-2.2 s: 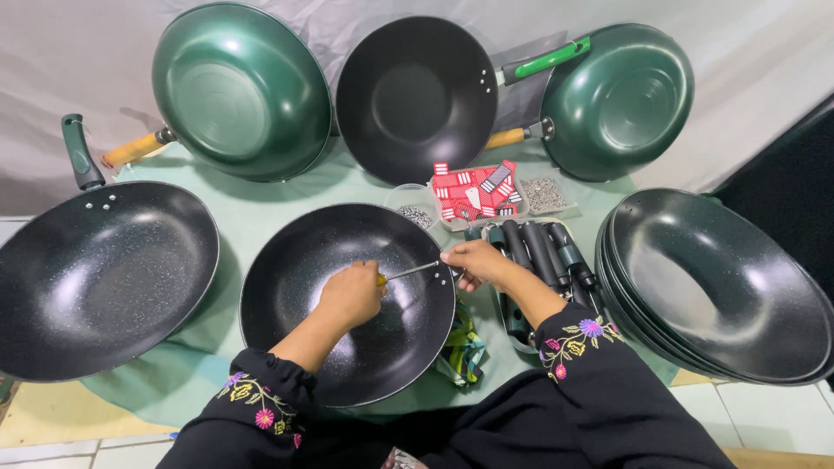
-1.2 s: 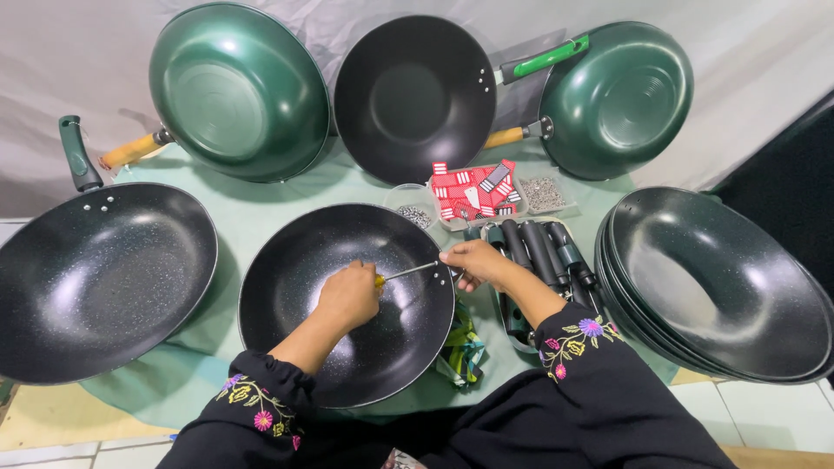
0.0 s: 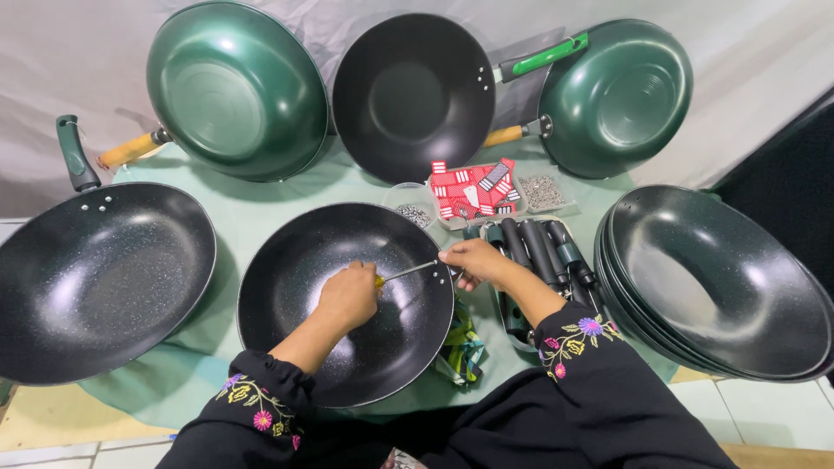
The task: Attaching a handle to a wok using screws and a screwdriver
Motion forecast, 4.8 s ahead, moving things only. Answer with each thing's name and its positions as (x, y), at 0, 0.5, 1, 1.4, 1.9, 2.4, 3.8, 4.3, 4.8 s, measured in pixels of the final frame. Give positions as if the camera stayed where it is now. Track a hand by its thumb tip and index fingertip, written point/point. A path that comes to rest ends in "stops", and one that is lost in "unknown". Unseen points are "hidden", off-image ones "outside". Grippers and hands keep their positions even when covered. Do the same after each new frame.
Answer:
yellow-handled screwdriver: (384, 279) (386, 281) (385, 281) (383, 285) (383, 284) (384, 282) (407, 271) (432, 286) (474, 347)
left hand: (378, 295)/(367, 278) (382, 294)/(373, 279) (382, 294)/(373, 279) (379, 297)/(370, 284) (381, 298)/(370, 285) (385, 293)/(375, 282) (415, 281)/(405, 279) (444, 292)/(437, 293) (481, 348)/(470, 362)
right hand: (442, 256)/(443, 262) (443, 257)/(444, 262) (443, 257)/(444, 262) (443, 257)/(444, 263) (443, 257)/(444, 263) (443, 258)/(445, 264) (454, 252)/(452, 255) (465, 234)/(457, 248) (477, 314)/(489, 334)

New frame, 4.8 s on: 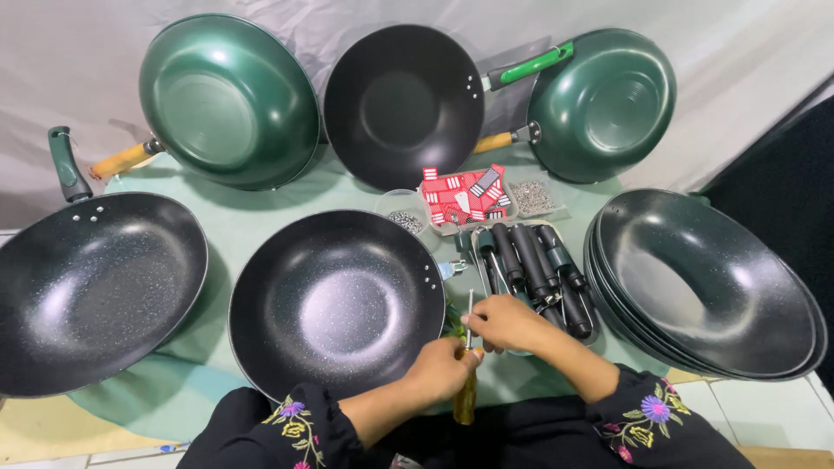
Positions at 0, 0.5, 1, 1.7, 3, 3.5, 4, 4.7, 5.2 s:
yellow-handled screwdriver: (467, 354) (468, 348) (469, 312) (463, 307) stops
black cylindrical wok handle: (507, 251) (507, 251) (507, 251) hidden (440, 265) (400, 279) (383, 242) (386, 252) (397, 245)
left hand: (474, 355)/(464, 369) (470, 354)/(466, 345) (471, 334)/(457, 301) (466, 288)/(464, 263) (412, 296)/(403, 242) (407, 312)/(407, 290) (374, 262)/(354, 228) (389, 272)/(376, 215) (372, 256)/(374, 246)
right hand: (470, 321)/(482, 341) (460, 336)/(457, 323) (470, 328)/(456, 300) (509, 243)/(498, 230) (442, 256)/(447, 218) (394, 285)/(396, 244) (417, 253)/(414, 227) (387, 307)/(381, 294) (410, 265)/(416, 235)

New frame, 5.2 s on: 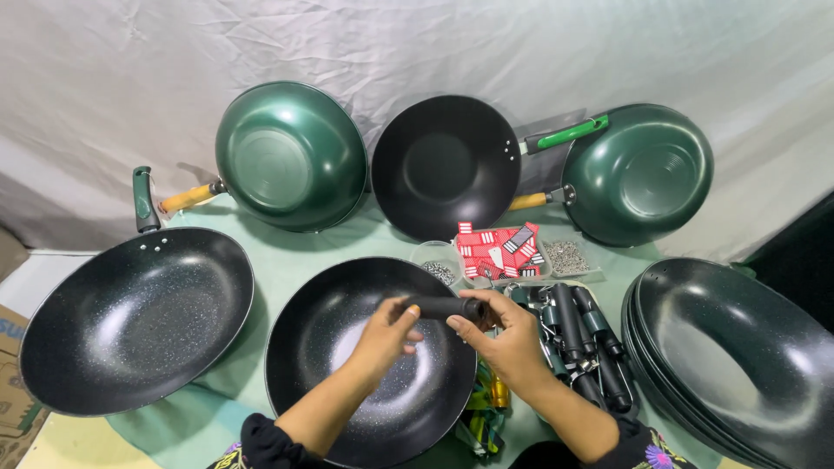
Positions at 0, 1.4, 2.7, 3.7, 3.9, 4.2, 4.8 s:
black cylindrical wok handle: (442, 307) (446, 327) (435, 314) (455, 304) (496, 277) (524, 283) (542, 315)
left hand: (413, 313)/(415, 303) (440, 332)/(433, 308) (428, 316)/(411, 289) (437, 315)/(423, 301) (458, 328)/(449, 310) (497, 345)/(489, 310) (493, 350)/(486, 332)
right hand: (452, 327)/(459, 297) (440, 350)/(445, 328) (443, 341)/(443, 309) (465, 320)/(461, 291) (500, 297)/(500, 267) (517, 301)/(529, 279) (553, 330)/(548, 307)

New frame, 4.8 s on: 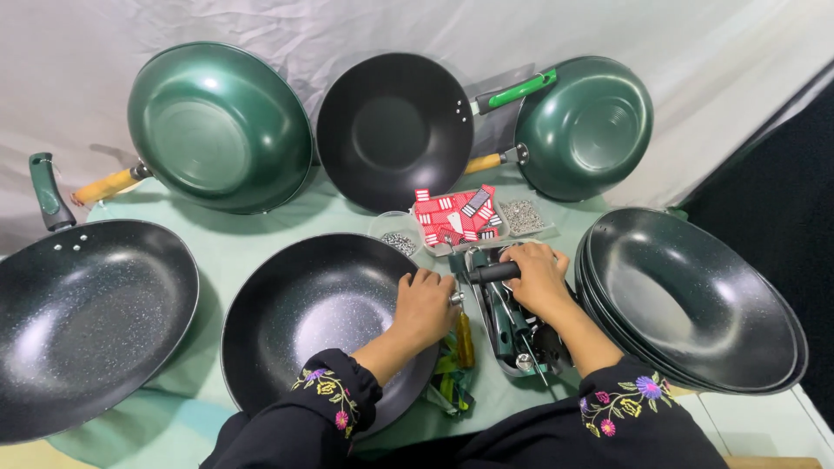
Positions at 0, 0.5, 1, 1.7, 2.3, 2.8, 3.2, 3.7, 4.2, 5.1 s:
black cylindrical wok handle: (500, 271) (498, 265) (502, 269) (503, 275) (494, 287) (484, 292) stops
right hand: (511, 284)/(505, 263) (498, 281)/(490, 256) (497, 285)/(500, 261) (517, 290)/(508, 267) (511, 297)/(499, 279) (498, 303)/(486, 283) (498, 304)/(486, 284) (491, 305)/(480, 285) (500, 305)/(487, 285) (493, 306)/(479, 287)

